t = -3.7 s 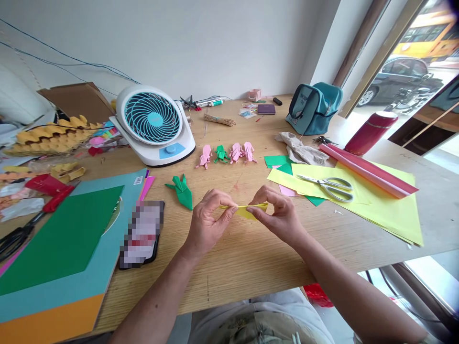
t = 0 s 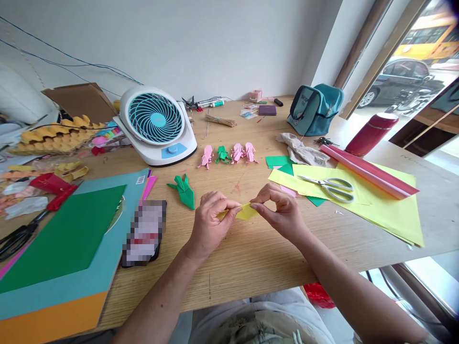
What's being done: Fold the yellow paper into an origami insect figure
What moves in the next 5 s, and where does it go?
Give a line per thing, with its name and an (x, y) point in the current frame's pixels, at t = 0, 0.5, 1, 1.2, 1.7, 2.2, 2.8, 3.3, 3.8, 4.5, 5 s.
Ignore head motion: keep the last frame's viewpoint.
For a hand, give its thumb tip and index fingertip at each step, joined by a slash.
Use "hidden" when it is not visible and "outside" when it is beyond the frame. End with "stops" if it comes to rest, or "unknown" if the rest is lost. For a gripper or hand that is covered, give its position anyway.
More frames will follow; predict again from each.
yellow folded origami paper: (245, 211) (236, 198) (233, 195) (242, 197) (249, 200) (247, 205) (250, 207) (250, 203) (254, 205) (254, 210) (253, 210)
left hand: (239, 206)/(240, 210) (226, 195)/(223, 198) unknown
right hand: (252, 204)/(255, 209) (267, 186)/(256, 181) (248, 205)/(243, 189) (237, 210)/(234, 201) (241, 203)/(244, 209) (241, 210)/(244, 215) (248, 211)/(248, 215) (244, 212)/(246, 203) (242, 211)/(246, 212) (250, 202)/(250, 206) (255, 198)/(252, 203)

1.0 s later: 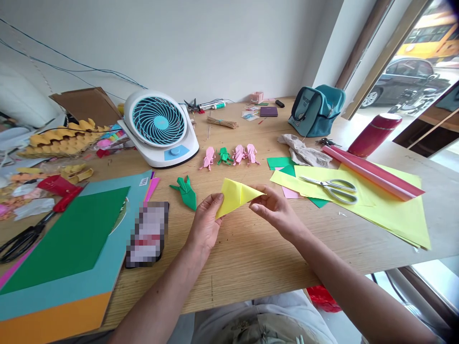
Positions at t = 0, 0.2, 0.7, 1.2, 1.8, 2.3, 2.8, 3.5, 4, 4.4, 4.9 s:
yellow folded origami paper: (235, 196) (244, 198) (251, 201) (249, 206) (252, 208) (252, 204) (256, 206) (255, 211) stops
right hand: (250, 206)/(245, 191) (239, 212)/(236, 202) (243, 204)/(246, 210) (243, 212)/(246, 217) (250, 212)/(250, 216) (246, 213)/(247, 204) (244, 212)/(248, 213) (252, 203)/(251, 207) (256, 200)/(254, 205) (258, 198)/(253, 202) (261, 197)/(253, 189)

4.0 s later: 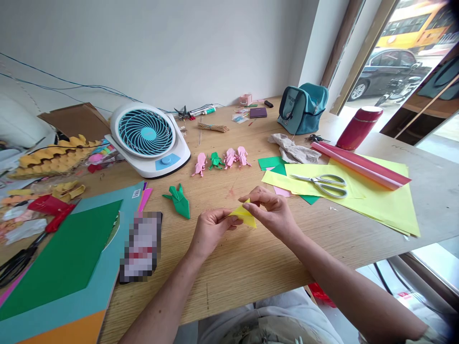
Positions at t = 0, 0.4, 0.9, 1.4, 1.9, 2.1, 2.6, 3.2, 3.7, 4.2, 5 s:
yellow folded origami paper: (245, 215) (245, 214) (245, 214) (236, 202) (229, 214) (228, 214) (228, 216) (228, 215) (233, 217) (235, 218) (230, 227)
left hand: (242, 217)/(240, 217) (242, 218)/(241, 216) (242, 217)/(241, 216) (235, 212)/(235, 213) (228, 210)/(227, 218) (227, 210)/(222, 220) (230, 211)/(223, 218) (226, 208)/(222, 220) (230, 205)/(230, 214) (237, 213)/(232, 218) (236, 216)/(231, 218)
right hand: (243, 204)/(242, 209) (245, 202)/(241, 206) (247, 201)/(240, 193) (234, 213)/(241, 213) (234, 222)/(244, 223) (234, 222)/(244, 224) (233, 224)/(242, 224) (230, 221)/(241, 223) (232, 213)/(242, 217) (233, 219)/(243, 219) (230, 229)/(242, 229)

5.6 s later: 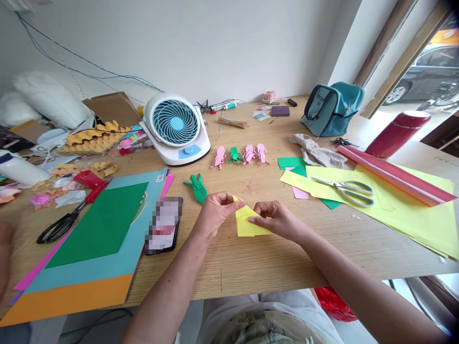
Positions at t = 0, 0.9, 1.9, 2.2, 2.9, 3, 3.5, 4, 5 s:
yellow folded origami paper: (247, 220) (249, 213) (244, 203) (244, 203) (260, 235) (260, 235) (262, 232) (260, 236) (260, 231)
left hand: (249, 204)/(241, 205) (257, 209)/(253, 209) (248, 204)/(241, 194) (249, 204)/(241, 193) (258, 235)/(266, 226) (257, 234)/(264, 223) (260, 246)/(265, 240) (257, 253)/(265, 241) (254, 255)/(257, 250)
right hand: (248, 221)/(260, 224) (251, 214)/(261, 218) (248, 221)/(257, 232) (250, 220)/(262, 233) (268, 245)/(261, 244) (268, 245)/(262, 245) (271, 248)/(265, 247) (272, 253)/(265, 255) (256, 266)/(252, 230)

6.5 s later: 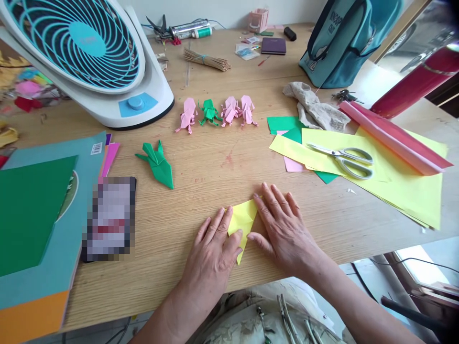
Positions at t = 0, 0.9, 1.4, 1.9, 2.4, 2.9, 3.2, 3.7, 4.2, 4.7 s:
left hand: (236, 244)/(241, 235) (234, 243)/(237, 217) (241, 243)/(237, 210) (241, 247)/(232, 229) (242, 250)/(237, 249) (241, 248)/(241, 248) (240, 250)/(241, 249) (241, 246)/(238, 242) (235, 244)/(232, 243) (238, 245)/(230, 245)
right hand: (249, 232)/(254, 197) (249, 249)/(241, 216) (249, 248)/(241, 215) (259, 244)/(249, 223) (263, 240)/(253, 223) (267, 238)/(257, 221) (255, 248)/(246, 219) (249, 245)/(243, 212) (255, 235)/(261, 202) (255, 223)/(253, 202)

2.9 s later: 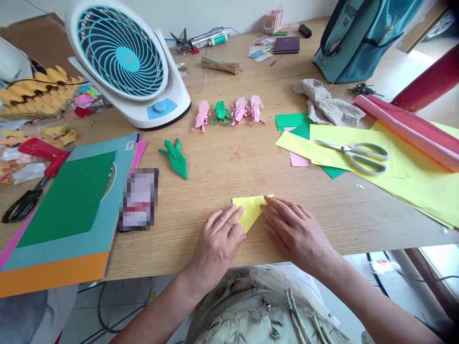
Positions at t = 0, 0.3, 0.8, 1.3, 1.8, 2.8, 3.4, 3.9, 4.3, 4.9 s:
yellow folded origami paper: (247, 210) (246, 210) (246, 210) (246, 211) (245, 210) (245, 166) (233, 169) (231, 174) (236, 194) (235, 201)
left hand: (243, 232)/(243, 232) (241, 233)/(243, 233) (244, 231)/(241, 227) (238, 230)/(236, 228) (241, 230)/(234, 230) (231, 178)/(228, 181) (204, 153)/(215, 167) (214, 162)/(214, 168) (228, 174)/(226, 182) (225, 179)/(231, 173)
right hand: (267, 224)/(259, 209) (256, 233)/(249, 207) (250, 229)/(247, 201) (257, 222)/(264, 193) (256, 210)/(256, 192) (248, 162)/(251, 165) (242, 172)/(246, 172) (241, 181)/(240, 161) (244, 192)/(236, 180) (255, 192)/(249, 198)

